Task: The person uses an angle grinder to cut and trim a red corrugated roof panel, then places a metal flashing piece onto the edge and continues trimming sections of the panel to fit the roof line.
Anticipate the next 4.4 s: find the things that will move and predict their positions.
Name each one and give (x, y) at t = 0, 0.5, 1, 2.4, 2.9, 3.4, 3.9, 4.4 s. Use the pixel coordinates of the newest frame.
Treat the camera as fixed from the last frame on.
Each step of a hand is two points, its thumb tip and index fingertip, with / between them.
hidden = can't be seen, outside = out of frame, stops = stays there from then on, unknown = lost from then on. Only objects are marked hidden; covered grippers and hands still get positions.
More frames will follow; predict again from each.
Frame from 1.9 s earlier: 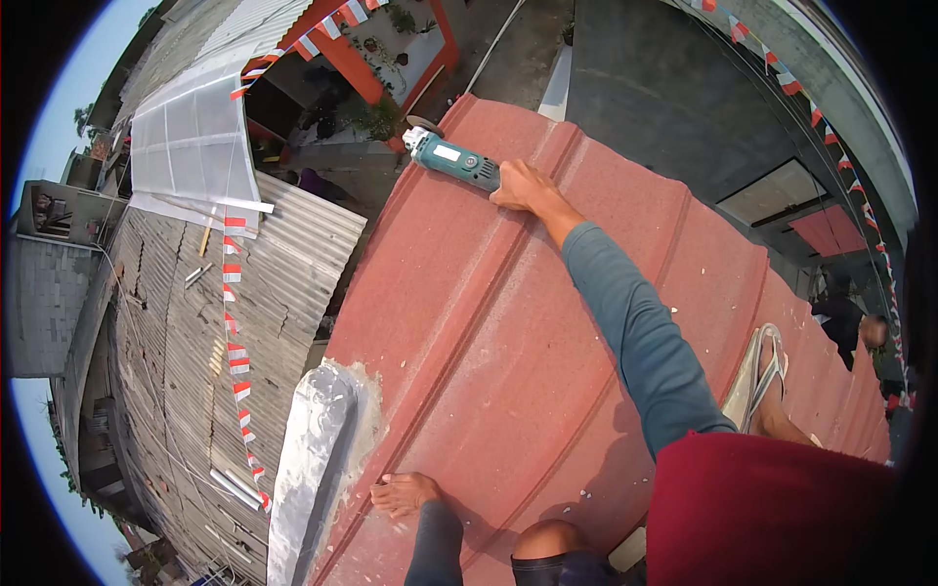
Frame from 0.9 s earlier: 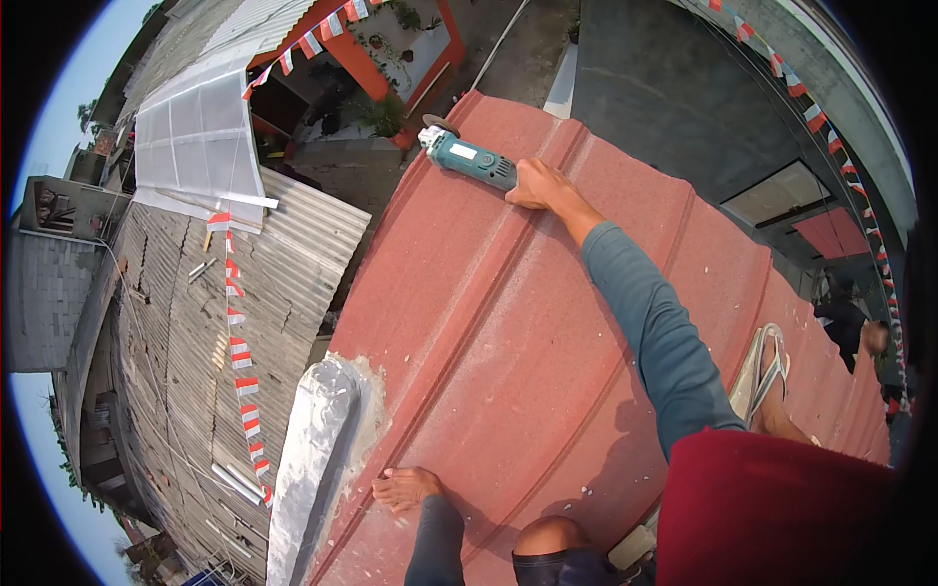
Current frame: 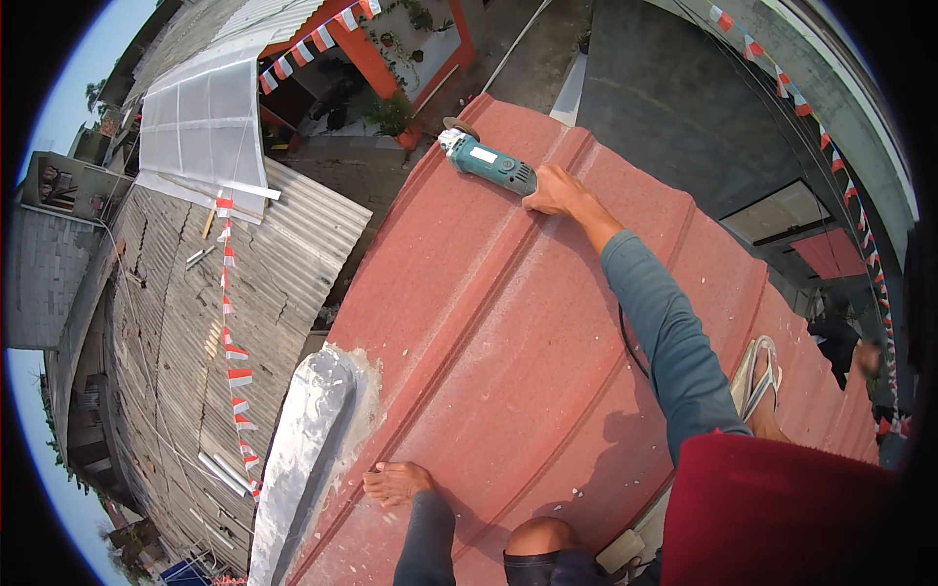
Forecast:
teal angle grinder: (488, 163) (489, 163) (486, 163) (471, 161) (468, 163) (474, 165) (478, 166) (485, 166)
right hand: (535, 201)/(546, 191) (534, 203)/(546, 189) (532, 204)/(544, 192) (516, 204)/(525, 193) (517, 202)/(522, 192) (524, 201)/(528, 191) (528, 205)/(531, 193) (525, 211)/(538, 193)

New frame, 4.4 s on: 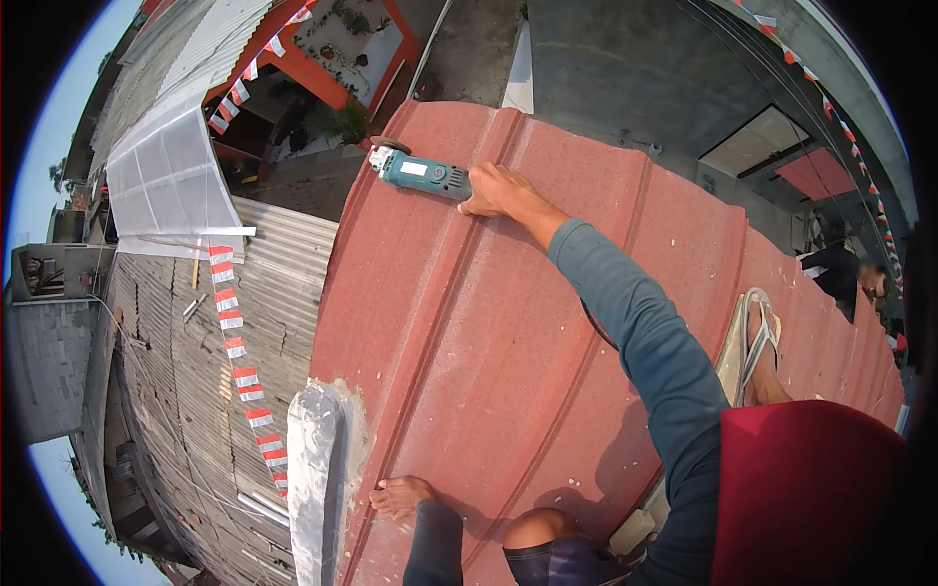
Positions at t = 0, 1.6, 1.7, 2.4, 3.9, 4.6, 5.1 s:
teal angle grinder: (421, 173) (505, 377) stops
silver-white sheet metal piece: hidden hidden hidden hidden (394, 120) (417, 123) (433, 129)
right hand: (469, 210)/(481, 188) (573, 385)/(559, 342) (570, 388)/(559, 341) (462, 131)/(482, 91) (390, 125)/(384, 123) (419, 148)/(418, 146) (440, 166)/(426, 150)

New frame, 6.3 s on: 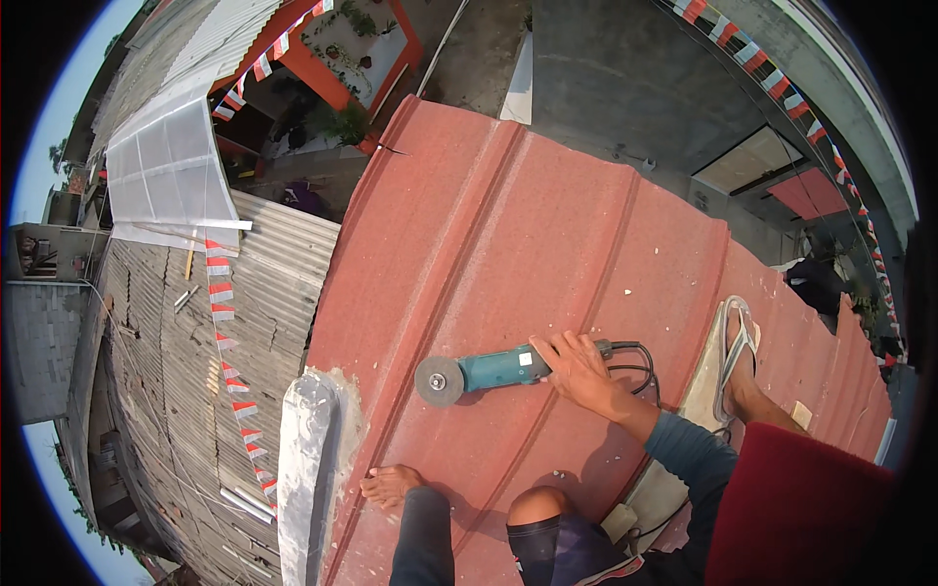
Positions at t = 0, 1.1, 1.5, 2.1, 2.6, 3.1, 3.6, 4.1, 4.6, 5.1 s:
teal angle grinder: (495, 369) (463, 366) (460, 361) (473, 354) (429, 219) (421, 190) (420, 181) stops
left hand: (368, 473)/(365, 485) (399, 403)/(386, 409) (410, 390)/(392, 393) (367, 450)/(355, 468) (375, 460)/(365, 478) (374, 462)/(365, 480) (374, 464)/(362, 482) (373, 466)/(361, 482) stops
right hand: (536, 383)/(536, 344) (523, 356)/(526, 336) (513, 353)/(515, 333) (532, 358)/(541, 340) (487, 264)/(502, 242) (467, 225)/(477, 211) (469, 215)/(477, 199) (470, 217)/(479, 201) (466, 215)/(471, 198) (463, 214)/(468, 197)

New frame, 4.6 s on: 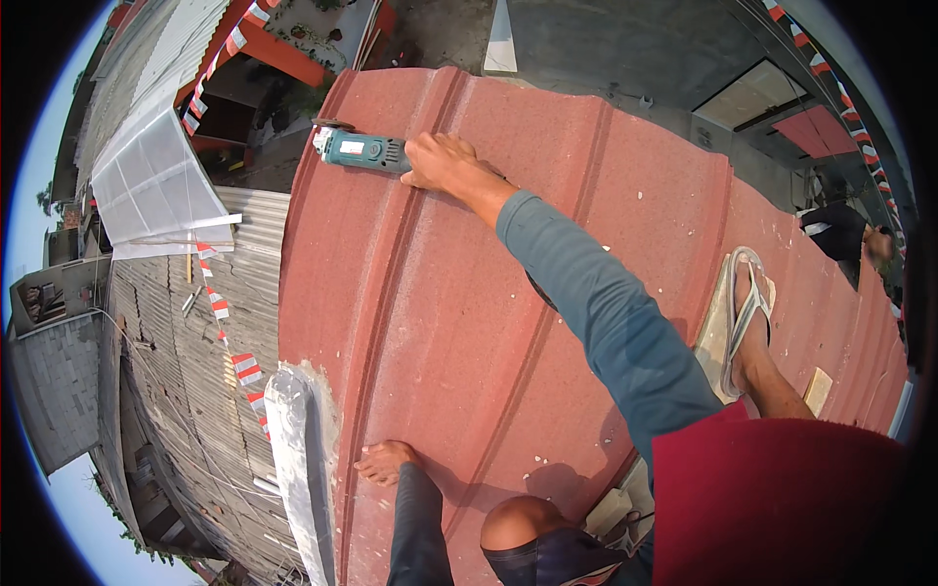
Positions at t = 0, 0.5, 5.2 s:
teal angle grinder: (361, 151) (361, 150) (423, 150)
right hand: (414, 177)/(418, 157) (410, 176)/(415, 157) (488, 180)/(497, 159)

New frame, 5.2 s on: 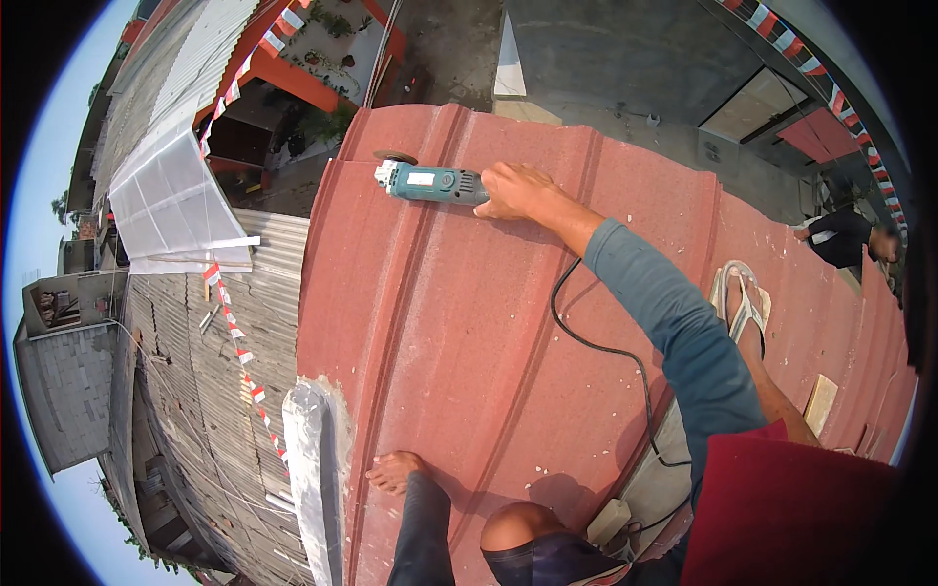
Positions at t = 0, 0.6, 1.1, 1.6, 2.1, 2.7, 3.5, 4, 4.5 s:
teal angle grinder: (429, 183) (438, 184) (442, 212) (430, 196) (436, 189) (430, 186) (435, 183) (436, 184) (446, 188)
right hand: (489, 210)/(497, 190) (498, 214)/(508, 189) (512, 244)/(525, 211) (496, 225)/(503, 203) (492, 221)/(500, 200) (486, 219)/(489, 196) (492, 212)/(495, 190) (502, 208)/(507, 189) (509, 216)/(519, 193)

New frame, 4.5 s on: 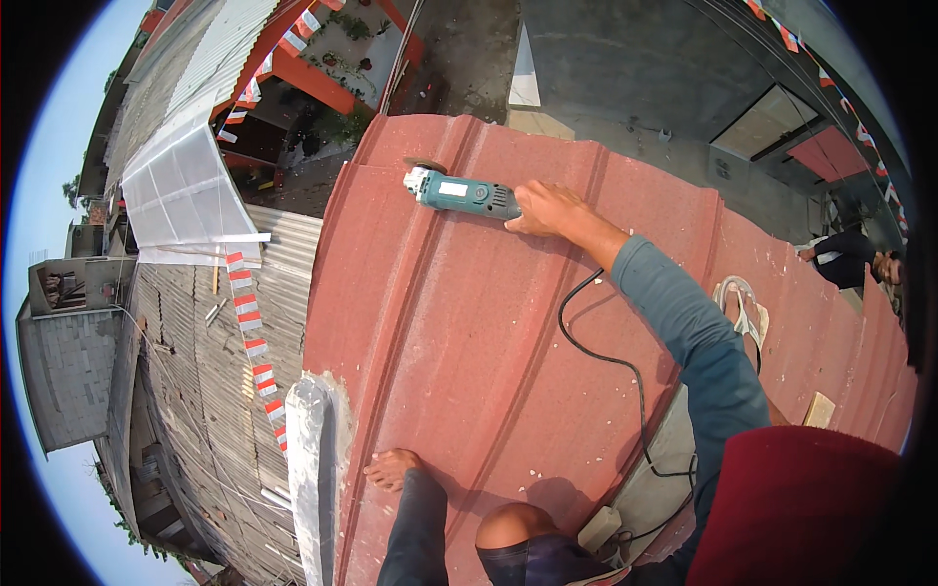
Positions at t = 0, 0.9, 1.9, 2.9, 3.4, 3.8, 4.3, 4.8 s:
teal angle grinder: (462, 195) (491, 200) (468, 168) (461, 183) (450, 193) stops
right hand: (520, 224)/(531, 203) (544, 235)/(557, 211) (515, 200)/(544, 201) (505, 208)/(532, 187) (503, 225)/(515, 205) (492, 222)/(498, 203) (489, 220)/(497, 200) (497, 214)/(503, 194)

